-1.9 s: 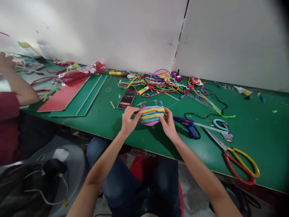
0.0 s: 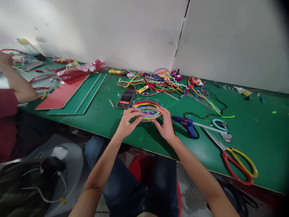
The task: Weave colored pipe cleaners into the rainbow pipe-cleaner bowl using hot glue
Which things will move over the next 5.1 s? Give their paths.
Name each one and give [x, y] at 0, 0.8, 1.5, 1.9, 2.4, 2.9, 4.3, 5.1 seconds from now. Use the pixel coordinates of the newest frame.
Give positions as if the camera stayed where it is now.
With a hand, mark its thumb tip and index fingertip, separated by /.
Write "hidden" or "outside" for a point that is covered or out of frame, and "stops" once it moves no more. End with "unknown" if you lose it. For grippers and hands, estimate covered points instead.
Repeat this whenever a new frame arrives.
rainbow pipe-cleaner bowl: [147, 112] [150, 110] [151, 110] [151, 109] [151, 110] [150, 109] [151, 107] [149, 104]
left hand: [141, 117]/[143, 115] [146, 117]/[146, 118] [148, 120]/[148, 118] [148, 119]/[148, 119] [142, 122]/[145, 119] [140, 121]/[144, 120] [135, 108]/[138, 107] [153, 99]/[154, 92]
right hand: [153, 120]/[157, 110] [152, 123]/[152, 118] [153, 120]/[152, 121] [152, 121]/[153, 120] [151, 125]/[150, 120] [153, 124]/[151, 122] [161, 112]/[165, 106] [158, 111]/[157, 107]

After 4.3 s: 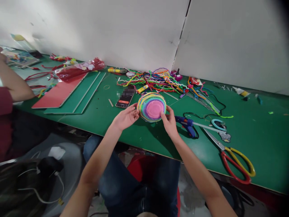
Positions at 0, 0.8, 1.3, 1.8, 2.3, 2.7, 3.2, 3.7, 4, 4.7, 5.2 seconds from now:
rainbow pipe-cleaner bowl: [152, 107] [149, 103] [149, 114] stops
black pipe cleaner: hidden hidden hidden hidden [150, 77] [150, 77] [150, 77] [150, 77] [151, 76] [152, 71] [160, 44]
left hand: [135, 107]/[138, 107] [153, 98]/[154, 92] [151, 104]/[155, 101] [153, 103]/[156, 102] stops
right hand: [161, 112]/[165, 106] [158, 110]/[157, 107] [157, 79]/[156, 80] [153, 87]/[157, 74] [157, 78]/[157, 74] [157, 80]/[157, 79] [157, 76]/[156, 75] [153, 82]/[155, 80] [154, 81]/[153, 75] [157, 71]/[157, 70] [164, 45]/[165, 44]

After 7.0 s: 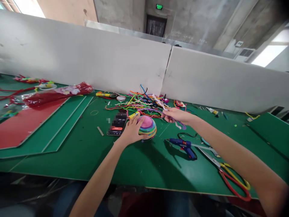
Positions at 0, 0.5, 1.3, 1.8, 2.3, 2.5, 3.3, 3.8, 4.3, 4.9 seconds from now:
pale pink pipe cleaner: [160, 103] [161, 138] [148, 144] [142, 144] [136, 147] [142, 148] [141, 148] [133, 156] [143, 147] [138, 150]
purple pipe cleaner: [172, 118] [133, 136] [133, 147] stops
left hand: [149, 136]/[144, 118] [136, 124]/[133, 134] [149, 137]/[149, 139] [139, 131]/[139, 138] [121, 133]/[120, 145] [124, 142]/[120, 152] [120, 141]/[119, 149] [116, 137]/[108, 147] [121, 142]/[114, 150] [118, 140]/[113, 149]
right hand: [161, 112]/[162, 118] [154, 137]/[151, 144] [147, 140]/[148, 148] [145, 148]/[149, 157] [150, 151]/[150, 157] [157, 151]/[160, 156] [161, 153]/[161, 157] [152, 171]/[158, 175] [163, 153]/[171, 153] [190, 166]/[188, 168]

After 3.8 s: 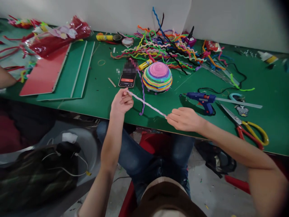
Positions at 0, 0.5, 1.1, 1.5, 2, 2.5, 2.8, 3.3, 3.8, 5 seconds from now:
rainbow pipe-cleaner bowl: [158, 77] [158, 77] [158, 77] [158, 77] [159, 78] [159, 59] [176, 71] [181, 74] [172, 91] [162, 84]
blue hot glue gun: [203, 99] [203, 99] [203, 99] [203, 99] [213, 92] [224, 74] [208, 80] [228, 76] [208, 79] [190, 94]
pale pink pipe cleaner: [147, 104] [158, 96] [153, 99] [169, 99] [170, 97] stops
left hand: [129, 87]/[123, 95] [134, 92]/[129, 99] [131, 89]/[127, 98] [150, 99]/[146, 102] [166, 80]/[161, 60] [150, 51]/[157, 56] [168, 69]/[164, 71] [171, 78]/[166, 67] [169, 93]/[165, 78] [161, 82]/[147, 86]
right hand: [167, 119]/[171, 123] [181, 103]/[191, 105] [210, 120]/[207, 121] [202, 109]/[211, 103] [204, 96]/[203, 95] [207, 80]/[206, 79] [189, 84]/[192, 79] [203, 82]/[207, 80] [194, 82]/[195, 82] [178, 96]/[181, 101]

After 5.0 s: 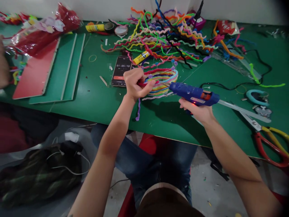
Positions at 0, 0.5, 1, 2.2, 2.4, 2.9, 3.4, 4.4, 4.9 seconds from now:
rainbow pipe-cleaner bowl: [158, 83] [157, 83] [157, 82] [152, 74] [151, 74] [151, 74] [152, 76] [148, 73] [149, 78]
blue hot glue gun: [193, 95] [193, 95] [194, 95] [194, 93] [195, 92] [198, 90] [199, 89] [207, 80] [207, 80]
left hand: [155, 81]/[140, 85] [157, 82]/[140, 85] [158, 85]/[140, 86] [155, 84]/[137, 88] [156, 83]/[137, 88] [153, 85]/[134, 87] [154, 87]/[135, 87] [144, 74]/[130, 82] [147, 76]/[132, 82]
right hand: [177, 99]/[182, 104] [177, 99]/[183, 105] [178, 98]/[184, 103] [178, 96]/[188, 103] [179, 96]/[188, 101] [181, 94]/[188, 99] [181, 92]/[188, 99] [194, 102]/[200, 96] [153, 102]/[148, 101]

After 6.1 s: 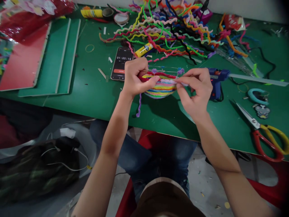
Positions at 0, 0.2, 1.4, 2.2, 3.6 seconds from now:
pale pink pipe cleaner: [176, 81] [176, 81] [180, 84] [181, 84] [170, 86]
left hand: [159, 77]/[141, 78] [163, 85]/[139, 78] [160, 75]/[150, 74] [159, 75]/[150, 74] [160, 81]/[154, 77]
right hand: [178, 82]/[173, 80] [178, 83]/[173, 80] [187, 75]/[187, 79] [207, 72]/[188, 83] [174, 89]/[174, 80]

